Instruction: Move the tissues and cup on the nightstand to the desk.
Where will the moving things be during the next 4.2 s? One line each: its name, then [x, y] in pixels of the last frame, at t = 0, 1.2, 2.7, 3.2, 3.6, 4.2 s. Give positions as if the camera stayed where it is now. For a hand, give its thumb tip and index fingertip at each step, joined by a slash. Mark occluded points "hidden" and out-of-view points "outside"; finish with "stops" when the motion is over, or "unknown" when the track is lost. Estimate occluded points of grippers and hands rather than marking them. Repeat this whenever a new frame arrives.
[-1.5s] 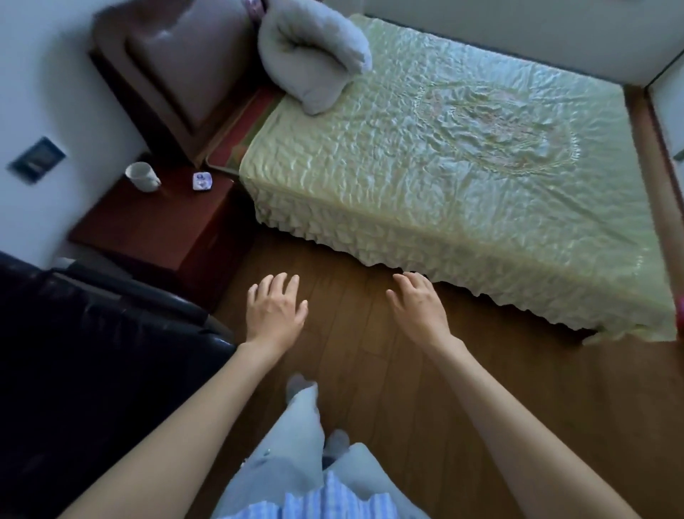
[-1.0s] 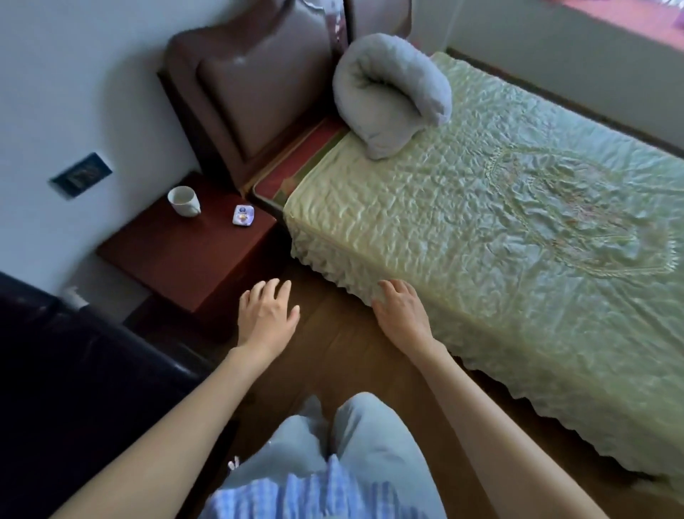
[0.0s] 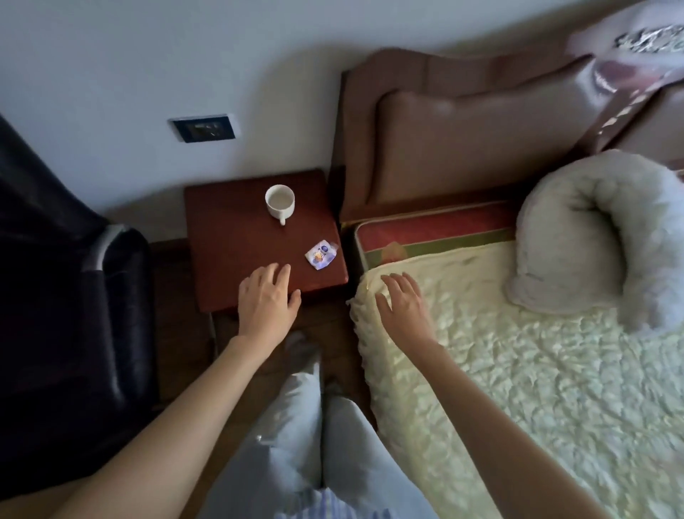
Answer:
small purple and white tissue pack: [321, 255] [324, 257] [242, 257] [232, 260] [210, 322] outside
white ceramic cup: [280, 202] [280, 202] [274, 197] [291, 221] [280, 243] [204, 403]
left hand: [293, 296]/[283, 273] [320, 265]/[312, 251] [239, 260]/[232, 254] [229, 265]/[220, 257] [211, 328]/[193, 321] outside
right hand: [381, 295]/[386, 279] [345, 246]/[343, 239] [277, 195]/[281, 196] [290, 208]/[291, 206] [281, 236]/[280, 230] [190, 408]/[189, 403]

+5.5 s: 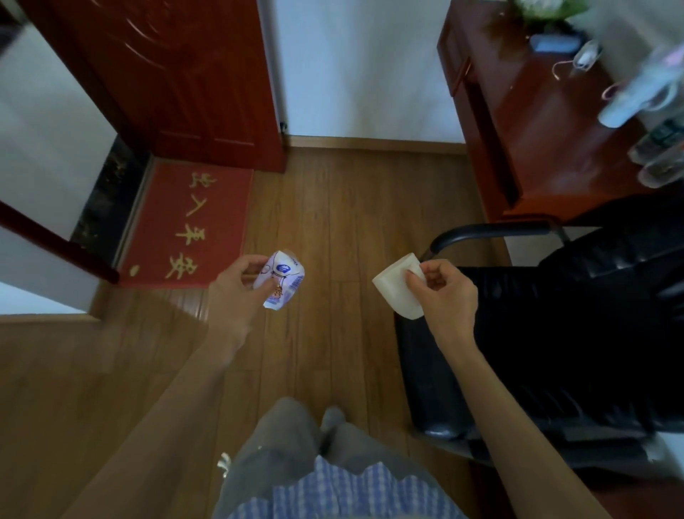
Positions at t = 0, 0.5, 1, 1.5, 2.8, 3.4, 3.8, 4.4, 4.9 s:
small purple and white tissue pack: [279, 279] [291, 133] [345, 62] [407, 9] [513, 35] [518, 54] [521, 52] stops
white ceramic cup: [401, 286] [384, 156] [403, 80] [455, 18] [554, 7] [565, 6] [563, 7] [581, 33] [600, 76]
left hand: [277, 276]/[276, 261] [288, 129]/[291, 115] [344, 57]/[345, 48] [408, 1]/outside [511, 29]/[520, 29] [522, 46]/[529, 50] [521, 46]/[532, 45] [533, 79]/[548, 80] [532, 111]/[553, 113]
right hand: [409, 275]/[416, 273] [395, 151]/[400, 153] [415, 76]/[419, 79] [464, 21]/[468, 24] [556, 26]/[559, 26] [561, 31]/[563, 29] [559, 33]/[562, 30] [582, 57]/[581, 60] [605, 99]/[600, 104]

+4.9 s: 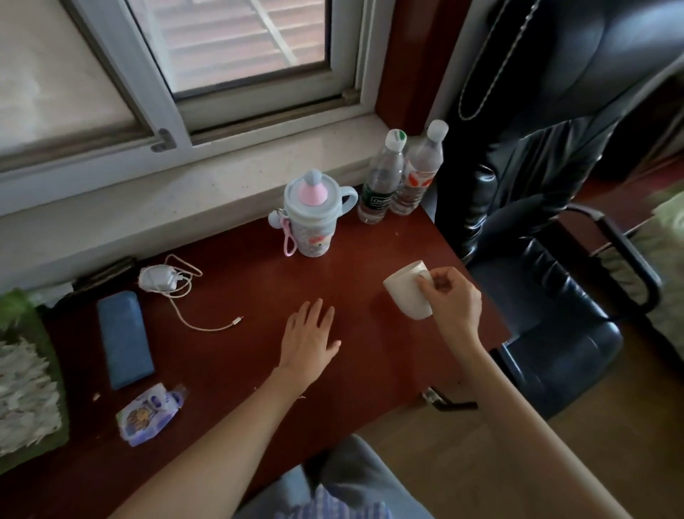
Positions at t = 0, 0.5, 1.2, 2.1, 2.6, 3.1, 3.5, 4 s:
white ceramic cup: [409, 290] [410, 262] [395, 240] [407, 248] [396, 230] stops
left hand: [335, 350]/[326, 316] [340, 343]/[329, 310] [340, 342]/[330, 309] [338, 345]/[327, 314] [339, 344]/[329, 311] [339, 338]/[330, 304] [304, 331]/[299, 306] [247, 348]/[226, 320]
right hand: [421, 275]/[426, 279] [420, 244]/[424, 246] [412, 244]/[419, 246] [420, 266]/[425, 269] [406, 247]/[412, 250] [405, 257]/[412, 253] [376, 308]/[384, 294] [383, 309]/[383, 283]

